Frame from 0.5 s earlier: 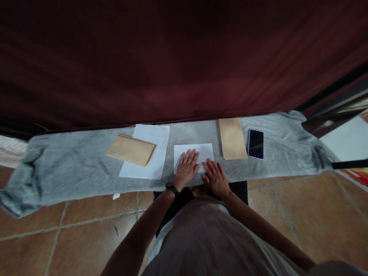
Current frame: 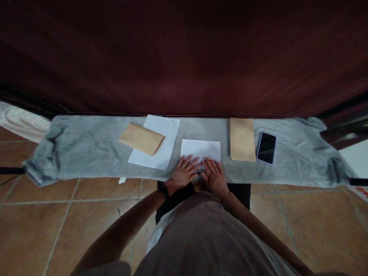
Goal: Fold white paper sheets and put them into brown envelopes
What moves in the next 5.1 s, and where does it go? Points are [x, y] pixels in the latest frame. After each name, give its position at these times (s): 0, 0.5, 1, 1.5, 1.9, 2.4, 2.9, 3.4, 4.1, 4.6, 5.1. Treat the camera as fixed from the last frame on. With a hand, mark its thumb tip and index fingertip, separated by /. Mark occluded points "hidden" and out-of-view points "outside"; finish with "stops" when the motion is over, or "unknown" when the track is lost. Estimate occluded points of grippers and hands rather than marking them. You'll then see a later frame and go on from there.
folded white paper sheet: [201, 155] [200, 155] [200, 154] [200, 154] [201, 154] [201, 154] [200, 154] [201, 154] [206, 146] [206, 144] [203, 157]
left hand: [196, 175]/[202, 166] [194, 179]/[199, 165] [188, 178]/[190, 163] [205, 164]/[205, 152] [195, 155]/[192, 144] [193, 155]/[190, 144] [195, 155]/[193, 144] [195, 155]/[192, 144] [193, 155]/[189, 143] [177, 151]/[178, 141] [214, 162]/[219, 154]
right hand: [204, 174]/[204, 162] [208, 177]/[211, 163] [205, 176]/[206, 162] [203, 177]/[202, 165] [208, 177]/[208, 165] [205, 168]/[207, 155] [209, 157]/[213, 147] [219, 164]/[222, 157] [221, 153]/[222, 154] [214, 167]/[207, 162] [212, 180]/[203, 173]

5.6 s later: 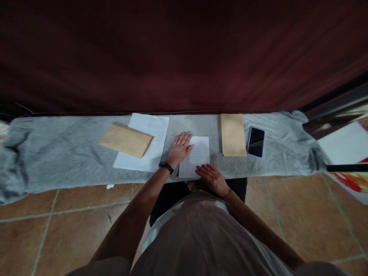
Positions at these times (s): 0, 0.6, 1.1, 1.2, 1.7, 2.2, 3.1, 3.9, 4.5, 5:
folded white paper sheet: [194, 156] [195, 157] [195, 157] [195, 158] [195, 150] stops
left hand: [191, 146]/[191, 136] [180, 176]/[187, 170] [180, 175]/[185, 173] [181, 173]/[185, 171] [182, 154]/[182, 157] [183, 144]/[181, 146] [184, 143]/[181, 143] [197, 155]/[194, 144] [193, 155]/[191, 144] [194, 158]/[190, 145]
right hand: [204, 178]/[196, 173] [205, 181]/[197, 174] [211, 176]/[205, 170] [210, 174]/[205, 170] [209, 156]/[209, 158] [208, 147]/[212, 149] [197, 155]/[199, 145] [200, 155]/[199, 144] [194, 155]/[194, 144] [201, 154]/[204, 143]

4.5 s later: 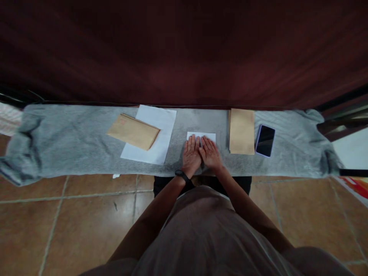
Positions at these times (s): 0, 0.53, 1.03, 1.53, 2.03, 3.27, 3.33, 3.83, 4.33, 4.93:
folded white paper sheet: [201, 143] [201, 143] [201, 142] [201, 143] [201, 143] [202, 142] [202, 142] [201, 143] [199, 135] [201, 153]
left hand: [199, 151]/[198, 139] [200, 153]/[196, 139] [202, 161]/[201, 147] [196, 163]/[194, 148] [195, 161]/[193, 147] [200, 148]/[195, 135] [200, 148]/[195, 135] [201, 148]/[194, 134] [192, 151]/[192, 138] [202, 166]/[205, 157]
right hand: [200, 150]/[200, 139] [207, 150]/[210, 139] [207, 150]/[210, 139] [207, 150]/[211, 139] [206, 157]/[208, 145] [206, 147]/[208, 137] [207, 146]/[209, 136] [213, 137]/[210, 132] [214, 141]/[211, 140] [214, 165]/[206, 159]

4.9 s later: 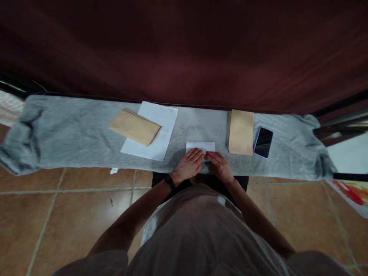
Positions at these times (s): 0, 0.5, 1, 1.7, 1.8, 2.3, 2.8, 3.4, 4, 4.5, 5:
left hand: [201, 164]/[205, 155] [205, 157]/[207, 146] [198, 156]/[198, 144] [199, 158]/[198, 144] [199, 158]/[198, 144] [198, 158]/[201, 148] [209, 157]/[211, 147] [208, 160]/[208, 147] [207, 158]/[209, 147] [203, 155]/[205, 144] [196, 156]/[196, 144]
right hand: [213, 163]/[205, 157] [212, 164]/[205, 157] [212, 165]/[205, 157] [204, 157]/[203, 147] [204, 157]/[204, 147] [205, 157]/[207, 147] [210, 160]/[210, 148] [212, 166]/[211, 155] [209, 167]/[208, 157] [209, 168]/[208, 157] [204, 158]/[203, 148]

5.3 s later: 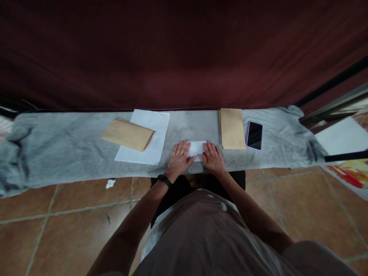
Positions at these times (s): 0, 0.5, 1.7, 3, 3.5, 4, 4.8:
left hand: [194, 158]/[189, 144] [194, 159]/[187, 145] [193, 159]/[187, 145] [190, 156]/[191, 147] [201, 159]/[200, 147] [200, 160]/[198, 147] [194, 162]/[188, 147]
right hand: [202, 156]/[204, 145] [204, 157]/[206, 145] [204, 155]/[205, 144] [207, 162]/[201, 160] [204, 155]/[199, 149] [200, 156]/[200, 146] [200, 156]/[201, 145]

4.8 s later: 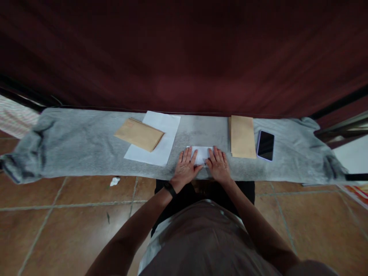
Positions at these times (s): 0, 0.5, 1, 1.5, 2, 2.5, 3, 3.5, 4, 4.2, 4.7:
folded white paper sheet: [200, 156] [201, 157] [200, 156] [201, 157] [201, 156] [201, 157] [200, 156] [201, 156] [202, 155] [202, 148] [198, 148]
left hand: [202, 167]/[197, 151] [198, 166]/[196, 152] [205, 173]/[203, 158] [205, 173]/[204, 158] [210, 168]/[209, 156] [201, 163]/[200, 151] [202, 164]/[198, 150] [203, 164]/[198, 150] [200, 163]/[195, 148] [190, 155]/[178, 144] [206, 165]/[204, 165]
right hand: [208, 161]/[209, 150] [207, 161]/[209, 150] [206, 162]/[209, 151] [208, 173]/[210, 160] [210, 173]/[211, 160] [210, 173]/[211, 160] [208, 162]/[209, 152] [213, 154]/[210, 147] [214, 150]/[211, 150] [213, 151]/[214, 153] [212, 152]/[212, 154]

